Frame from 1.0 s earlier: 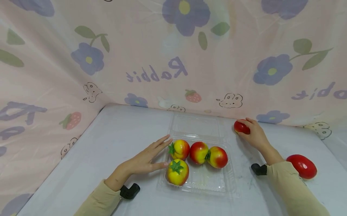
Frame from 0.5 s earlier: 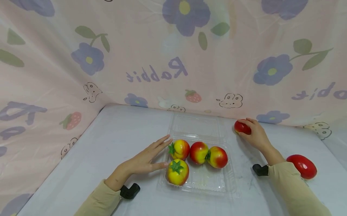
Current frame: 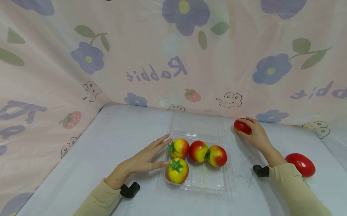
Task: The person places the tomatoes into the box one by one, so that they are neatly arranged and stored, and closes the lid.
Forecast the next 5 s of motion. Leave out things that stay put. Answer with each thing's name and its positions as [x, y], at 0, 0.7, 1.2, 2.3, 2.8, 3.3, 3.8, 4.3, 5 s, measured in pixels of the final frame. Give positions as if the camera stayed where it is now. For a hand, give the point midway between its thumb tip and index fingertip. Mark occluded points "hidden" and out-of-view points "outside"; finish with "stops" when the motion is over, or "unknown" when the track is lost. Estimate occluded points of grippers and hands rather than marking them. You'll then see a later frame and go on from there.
red and yellow tomato: [242, 126] [244, 127] [244, 128] [242, 131] [242, 132] [242, 135] [239, 136] [235, 137] [231, 138]
right hand: [243, 127] [244, 129] [243, 130] [242, 133] [241, 135] [241, 138] [240, 139] [237, 140] [232, 141]

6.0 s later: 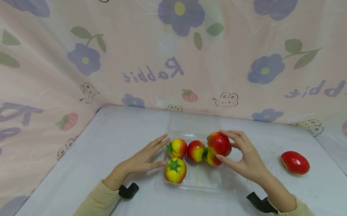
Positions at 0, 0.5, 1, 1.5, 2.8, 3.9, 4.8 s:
red and yellow tomato: [219, 144] [215, 149] [211, 153] [207, 159] [196, 172] stops
right hand: [221, 145] [217, 151] [213, 154] [208, 163] [197, 173] [199, 171] [211, 169]

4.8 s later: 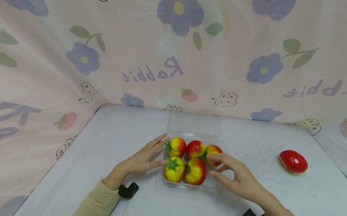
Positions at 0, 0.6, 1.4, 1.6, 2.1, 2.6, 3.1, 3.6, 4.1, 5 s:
right hand: [211, 168] [222, 163] [237, 159] [240, 158] [247, 157] [256, 157] [265, 157] [275, 156] [282, 155] [290, 156]

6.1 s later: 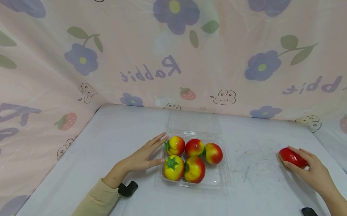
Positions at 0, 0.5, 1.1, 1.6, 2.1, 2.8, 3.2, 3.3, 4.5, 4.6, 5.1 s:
red and yellow tomato: [293, 158] [293, 157] [292, 153] [288, 152] [282, 150] [272, 150] [267, 150] [265, 151] [249, 154] [247, 155] [241, 155]
right hand: [292, 154] [292, 154] [291, 150] [288, 150] [282, 149] [272, 150] [268, 151] [267, 151] [249, 157] [248, 157] [242, 159]

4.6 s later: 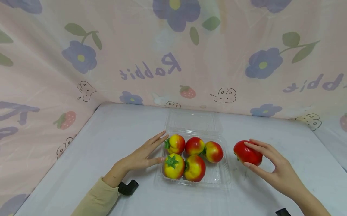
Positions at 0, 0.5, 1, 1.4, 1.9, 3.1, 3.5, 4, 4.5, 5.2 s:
red and yellow tomato: [248, 154] [242, 154] [237, 156] [231, 159] [224, 165] [218, 168] stops
right hand: [248, 156] [242, 158] [236, 159] [231, 161] [226, 166] [221, 171] [222, 172] [224, 170] [222, 169] [221, 167]

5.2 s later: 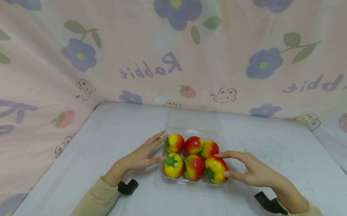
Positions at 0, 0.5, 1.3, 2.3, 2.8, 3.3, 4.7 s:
right hand: [221, 167] [223, 164] [219, 172] [223, 170] [227, 154] [228, 140] [225, 123]

